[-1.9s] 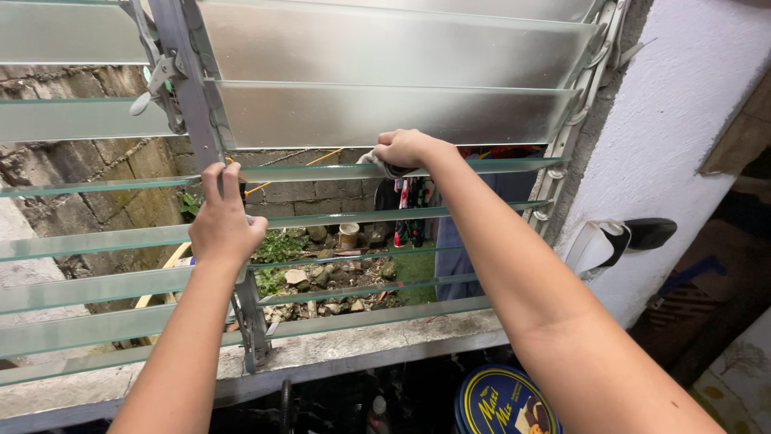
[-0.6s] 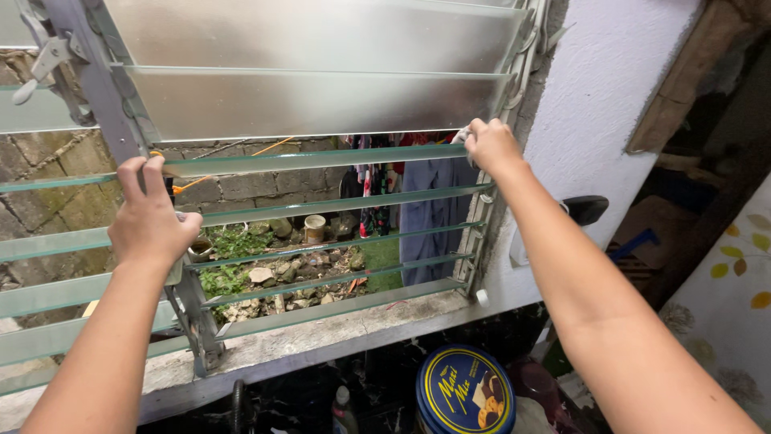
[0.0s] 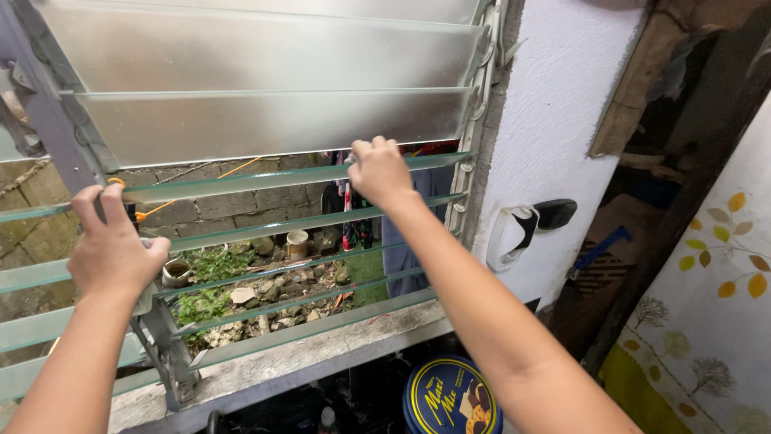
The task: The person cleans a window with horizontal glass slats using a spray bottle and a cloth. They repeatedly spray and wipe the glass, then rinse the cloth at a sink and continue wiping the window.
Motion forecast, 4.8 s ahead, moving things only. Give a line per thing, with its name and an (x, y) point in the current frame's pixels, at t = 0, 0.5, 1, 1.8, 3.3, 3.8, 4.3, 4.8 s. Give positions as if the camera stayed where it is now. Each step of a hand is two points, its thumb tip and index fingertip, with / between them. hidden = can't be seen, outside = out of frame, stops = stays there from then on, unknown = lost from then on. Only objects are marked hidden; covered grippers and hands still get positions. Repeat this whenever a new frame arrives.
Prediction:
gray cleaning cloth: (352, 160) (411, 151) (445, 148) (454, 191) (381, 178) (371, 178) (340, 180) (254, 190)
right hand: (356, 164)/(357, 157) (420, 164)/(419, 151) (454, 158)/(448, 147) (477, 194)/(467, 182) (400, 168)/(383, 164) (389, 172)/(373, 163) (353, 172)/(337, 166) (280, 187)/(257, 178)

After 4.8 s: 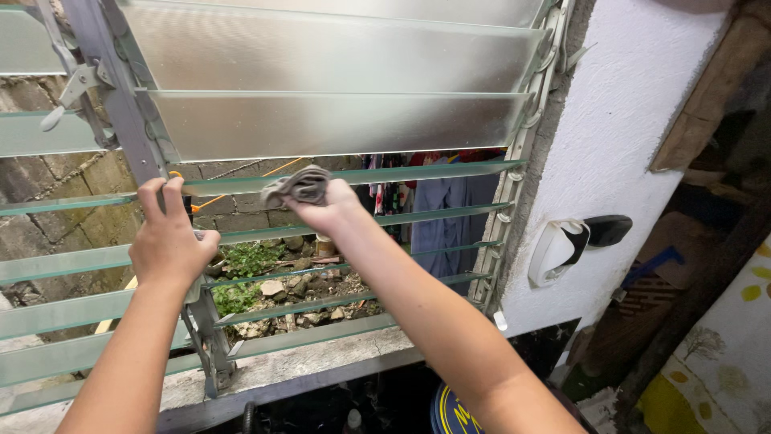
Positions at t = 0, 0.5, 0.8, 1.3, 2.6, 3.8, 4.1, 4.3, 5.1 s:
gray cleaning cloth: (298, 187) (355, 188) (287, 191) (215, 199) (347, 231) (395, 276) (415, 284) (431, 283) (508, 284)
small clear spray bottle with black top: (196, 241) (198, 243) (198, 239) (195, 249) (284, 196) (210, 167) (264, 162) (306, 167) (456, 160)
left hand: (209, 233)/(176, 181) (210, 234)/(178, 184) (210, 232)/(176, 182) (205, 227)/(175, 180) (304, 179)/(256, 145) (225, 157)/(185, 114) (276, 156)/(235, 93) (318, 157)/(294, 114) (468, 155)/(457, 109)
right hand: (323, 186)/(302, 175) (372, 177)/(355, 165) (309, 182)/(286, 177) (221, 188)/(203, 182) (319, 251)/(317, 228) (392, 283)/(417, 240) (415, 289)/(438, 248) (433, 289)/(454, 247) (516, 283)/(536, 253)

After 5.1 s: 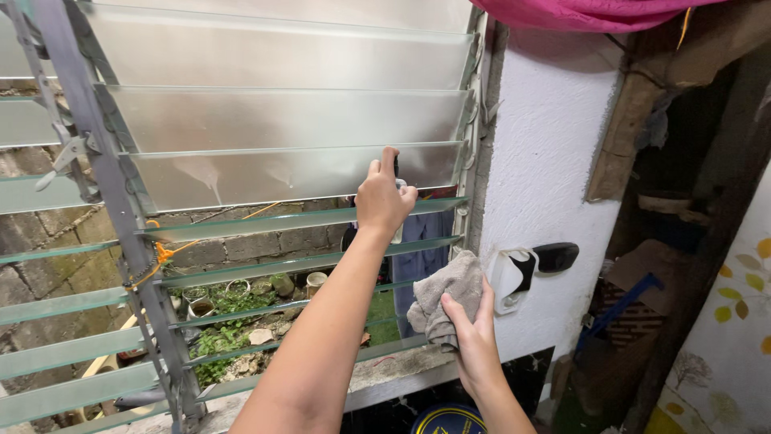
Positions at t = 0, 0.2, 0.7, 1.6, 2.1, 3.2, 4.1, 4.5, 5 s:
gray cleaning cloth: (446, 298) (453, 298) (455, 303) (445, 147) (449, 144) (433, 150) (443, 167) (392, 167) (307, 169)
small clear spray bottle with black top: (399, 193) (410, 194) (426, 189) (172, 203) (137, 204) (143, 219) stops
left hand: (409, 189)/(395, 152) (421, 192)/(403, 151) (432, 185)/(423, 145) (188, 195)/(151, 167) (155, 200)/(118, 175) (163, 220)/(122, 166) stops
right hand: (447, 294)/(472, 270) (456, 297)/(479, 271) (458, 301)/(481, 275) (430, 166)/(454, 143) (431, 160)/(460, 140) (418, 151)/(448, 139) (438, 166)/(465, 161) (370, 167)/(404, 152) (275, 180)/(313, 148)

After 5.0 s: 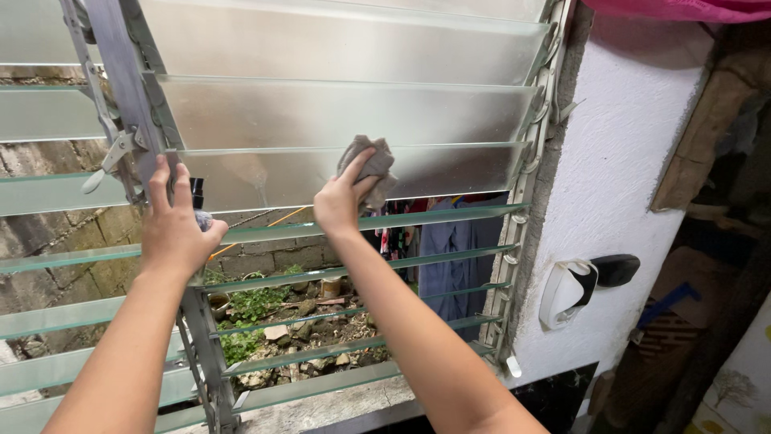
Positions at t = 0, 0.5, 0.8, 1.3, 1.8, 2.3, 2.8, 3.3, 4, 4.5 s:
gray cleaning cloth: (369, 168) (477, 167) (470, 177) (326, 170) (335, 153) (398, 145) (258, 153) (231, 150) (400, 144) (483, 138)
right hand: (334, 179)/(376, 146) (462, 174)/(503, 154) (458, 177)/(495, 169) (290, 192)/(314, 146) (332, 188)/(318, 141) (389, 161)/(390, 136) (238, 169)/(239, 143) (233, 172)/(223, 142) (397, 162)/(397, 139) (475, 156)/(478, 132)

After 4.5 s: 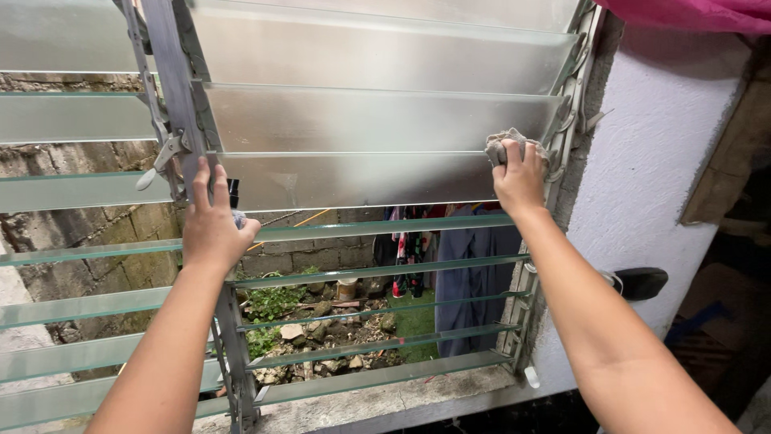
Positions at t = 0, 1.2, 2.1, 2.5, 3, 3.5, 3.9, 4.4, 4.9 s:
gray cleaning cloth: (511, 149) (380, 155) (505, 156) (389, 156) (299, 171) (270, 162) (266, 164) (293, 191) (277, 171)
small clear spray bottle with black top: (237, 221) (237, 222) (235, 220) (236, 221) (247, 229) (244, 248) (249, 251) stops
left hand: (255, 224)/(218, 166) (255, 226)/(219, 169) (254, 226)/(217, 170) (257, 224)/(218, 170) (254, 227)/(228, 180) (257, 243)/(223, 213) (261, 253)/(229, 218) stops
right hand: (502, 167)/(506, 143) (381, 180)/(372, 149) (492, 173)/(493, 153) (375, 177)/(371, 147) (302, 204)/(263, 183) (269, 200)/(233, 178) (279, 197)/(242, 181) (298, 215)/(275, 219) (284, 189)/(248, 177)

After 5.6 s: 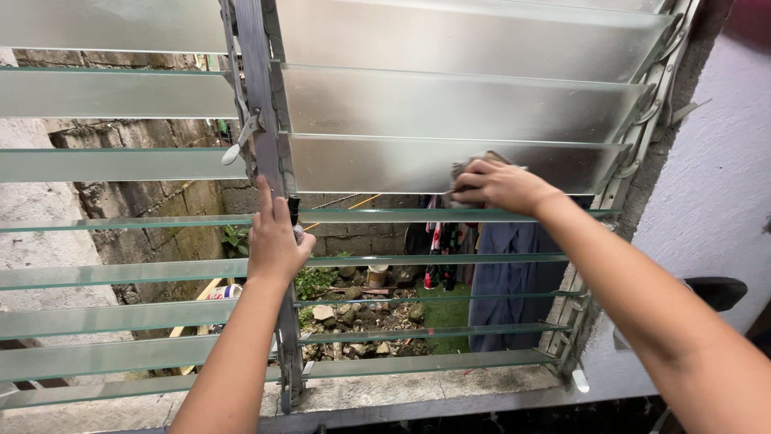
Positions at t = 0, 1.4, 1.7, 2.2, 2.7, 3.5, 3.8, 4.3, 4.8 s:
gray cleaning cloth: (479, 176) (325, 149) (341, 197) (410, 299) (401, 329) (433, 323) (426, 318) (418, 298) (315, 136)
small clear spray bottle with black top: (296, 233) (301, 232) (301, 251) (352, 306) (330, 278) (383, 365) (394, 350) (387, 324) (309, 235)
left hand: (306, 237)/(283, 205) (308, 236)/(284, 199) (317, 231)/(292, 215) (376, 285)/(356, 275) (354, 262)/(331, 251) (412, 327)/(405, 328) (407, 304)/(394, 303) (409, 289)/(394, 283) (318, 232)/(302, 198)
right hand: (478, 199)/(449, 200) (318, 161)/(304, 148) (363, 176)/(361, 161) (424, 271)/(425, 255) (438, 344)/(432, 314) (456, 282)/(435, 275) (447, 300)/(427, 294) (436, 287)/(403, 284) (350, 148)/(324, 115)

